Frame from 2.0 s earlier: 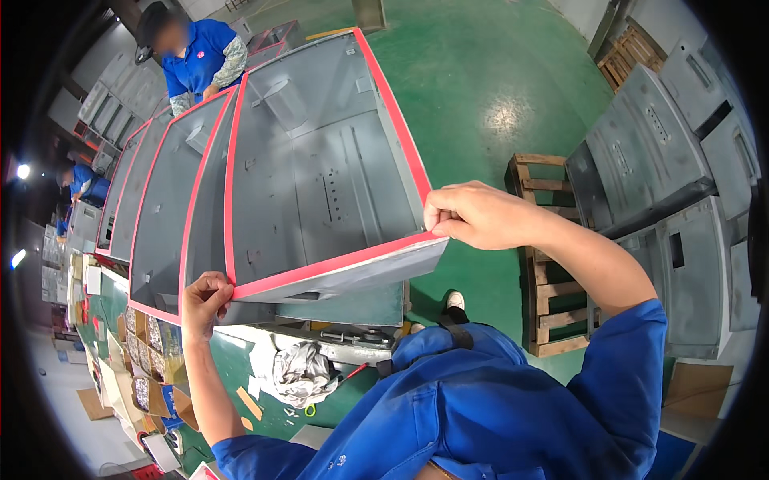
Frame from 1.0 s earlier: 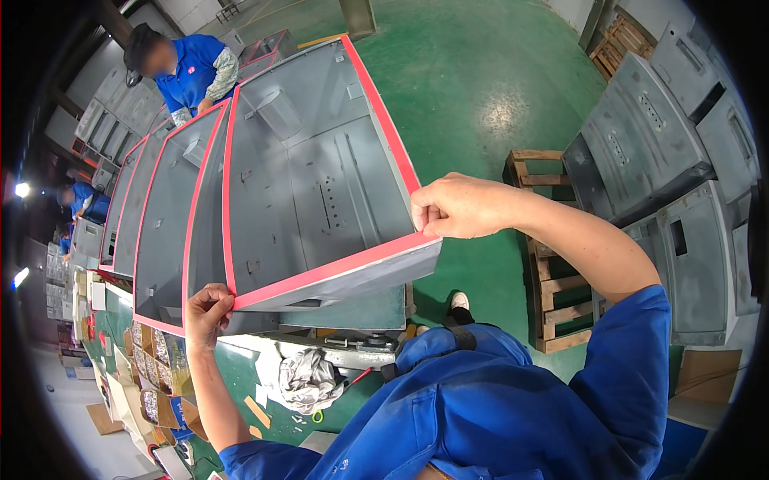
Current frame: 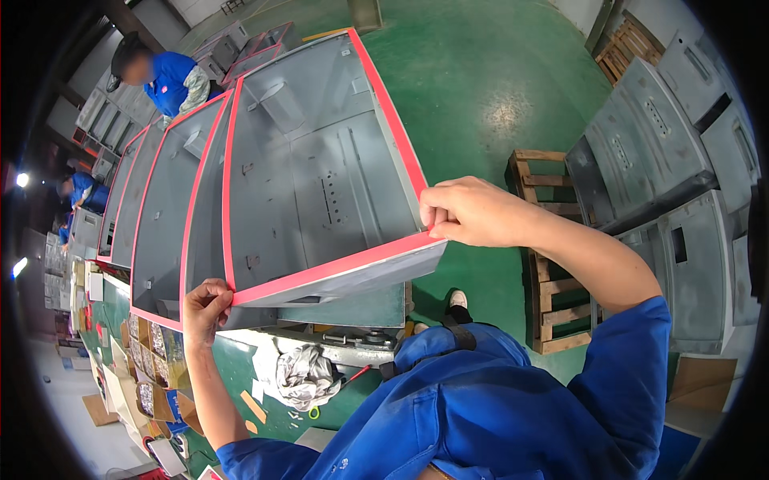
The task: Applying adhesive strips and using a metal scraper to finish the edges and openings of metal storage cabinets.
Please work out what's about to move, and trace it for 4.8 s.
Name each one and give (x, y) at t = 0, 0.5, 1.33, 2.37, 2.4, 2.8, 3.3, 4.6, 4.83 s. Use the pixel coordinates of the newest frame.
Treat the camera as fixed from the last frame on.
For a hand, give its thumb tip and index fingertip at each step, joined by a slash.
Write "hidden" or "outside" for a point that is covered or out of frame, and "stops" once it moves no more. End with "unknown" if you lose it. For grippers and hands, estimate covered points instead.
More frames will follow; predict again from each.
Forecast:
left hand: (229, 295)/(225, 296) (231, 295)/(227, 296) (241, 287)/(240, 291) (241, 289)/(240, 292) (242, 289)/(240, 292) (243, 293)/(232, 274) (225, 296)/(223, 285) (229, 293)/(231, 293) (227, 307)/(231, 301)
right hand: (439, 229)/(438, 222) (444, 221)/(448, 213) (458, 214)/(461, 204) (453, 212)/(459, 204) (453, 212)/(458, 205) (457, 220)/(458, 208) (452, 216)/(438, 218) (444, 234)/(438, 243) (444, 235)/(441, 240)

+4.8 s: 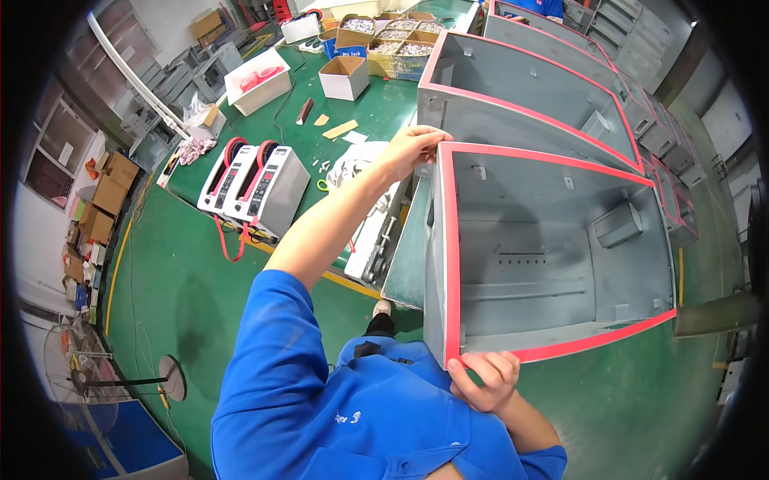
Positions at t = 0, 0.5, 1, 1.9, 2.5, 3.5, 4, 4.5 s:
grey metal cabinet with red-taped rim: (547, 250) (542, 256) (541, 259) (546, 255) (545, 253) (550, 248) (529, 226) (522, 227)
red adhesive strip: (452, 252) (453, 255) (452, 261) (452, 246) (444, 255) (452, 294) (422, 199) (423, 162)
left hand: (441, 137)/(446, 141) (437, 198)/(454, 170) (421, 245)/(466, 238) (428, 291)/(457, 282) (426, 181)/(449, 152) (444, 355)/(451, 333) (412, 272)/(394, 226) (356, 296)/(342, 270)
right hand: (454, 367)/(450, 364) (461, 371)/(455, 366) (460, 370)/(455, 367) (459, 367)/(456, 367) (457, 366)/(456, 365) (400, 246)/(406, 202) (386, 144)/(413, 118) (379, 310)/(372, 248)

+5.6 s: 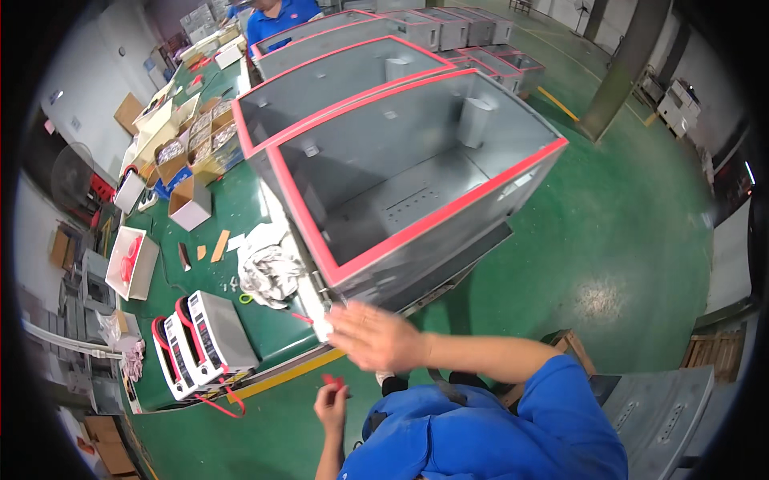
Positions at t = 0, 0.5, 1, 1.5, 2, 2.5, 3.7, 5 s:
grey metal cabinet with red-taped rim: (402, 192) (402, 192) (402, 192) (413, 202) (430, 190) (451, 159) stops
red adhesive strip: (333, 383) (535, 305) (566, 166) (584, 122) (561, 86) (550, 96) (519, 93) (519, 104)
left hand: (341, 389)/(337, 389) (520, 320)/(517, 311) (547, 222)/(546, 212) (565, 159)/(558, 156) (562, 128)/(558, 118) (560, 125)/(555, 120) (560, 170)/(558, 173) (568, 172)/(568, 178)
right hand: (358, 353)/(338, 333) (545, 294)/(544, 288) (578, 143)/(572, 133) (469, 78)/(454, 83) (493, 69)/(475, 68) (541, 91)/(535, 86) (479, 65)/(478, 64) (474, 81)/(471, 83)

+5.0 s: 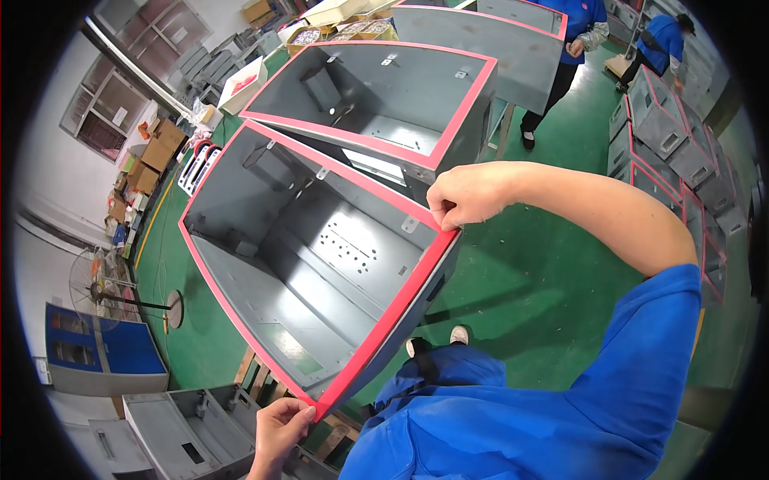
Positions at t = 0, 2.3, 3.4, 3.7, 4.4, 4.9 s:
left hand: (311, 410)/(310, 410) (314, 411)/(311, 412) (319, 409)/(320, 411) (323, 401)/(325, 405) stops
right hand: (452, 226)/(454, 224) (456, 227)/(455, 224) (455, 217)/(454, 214) (466, 210)/(464, 207) (467, 203)/(466, 198) (468, 203)/(467, 197)

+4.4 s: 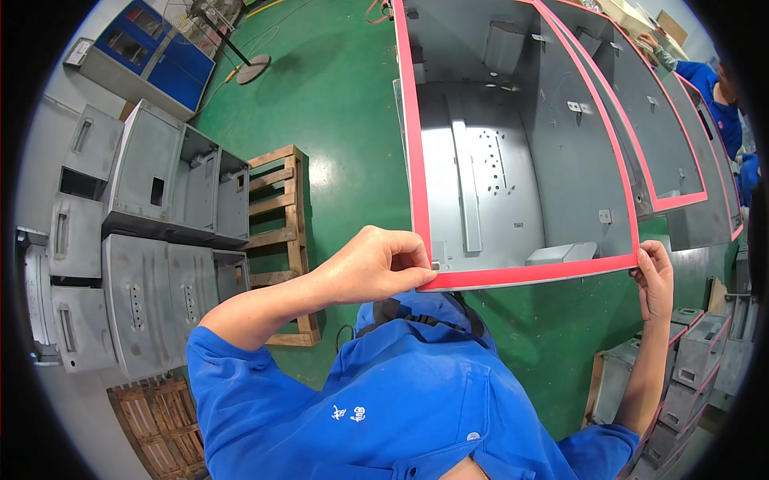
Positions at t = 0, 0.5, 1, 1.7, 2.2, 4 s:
left hand: (431, 275)/(420, 277) (429, 278)/(418, 280) (429, 280)/(419, 280) (428, 278)/(419, 278) (429, 279)/(419, 280) (403, 301)/(407, 270)

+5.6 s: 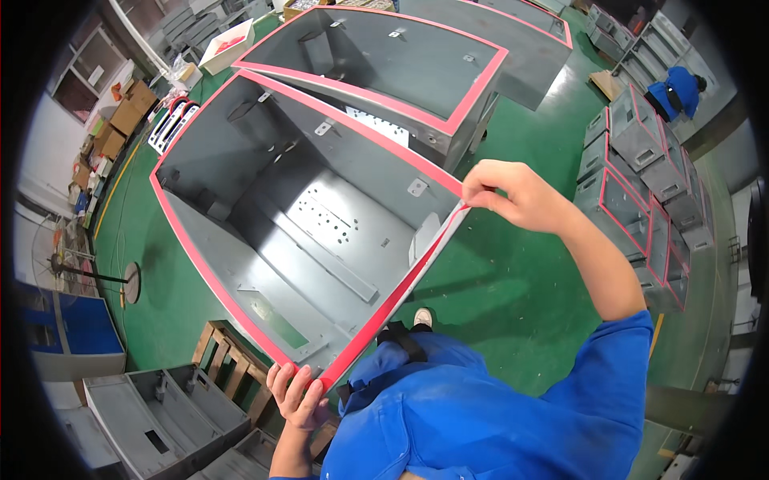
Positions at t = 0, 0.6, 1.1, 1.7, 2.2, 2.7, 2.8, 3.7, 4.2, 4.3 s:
red adhesive strip: (396, 298) (400, 287) (400, 285) (400, 287) (399, 287) (400, 286) (399, 286) (401, 292) (406, 306) (433, 289)
left hand: (327, 400)/(320, 382) (323, 401)/(315, 381) (321, 401)/(313, 381) (319, 399)/(312, 381) (318, 400)/(312, 381) (320, 400)/(310, 381) (321, 399)/(312, 381) (322, 394)/(322, 388) (325, 394)/(334, 393) (310, 398)/(322, 394)
right hand: (474, 200)/(474, 198) (461, 194)/(470, 190) (464, 194)/(469, 191) (463, 194)/(469, 193) (462, 198)/(466, 193) (463, 196)/(469, 191) (462, 195)/(467, 189) (469, 184)/(467, 191) (489, 178)/(485, 188) (497, 177)/(487, 185)

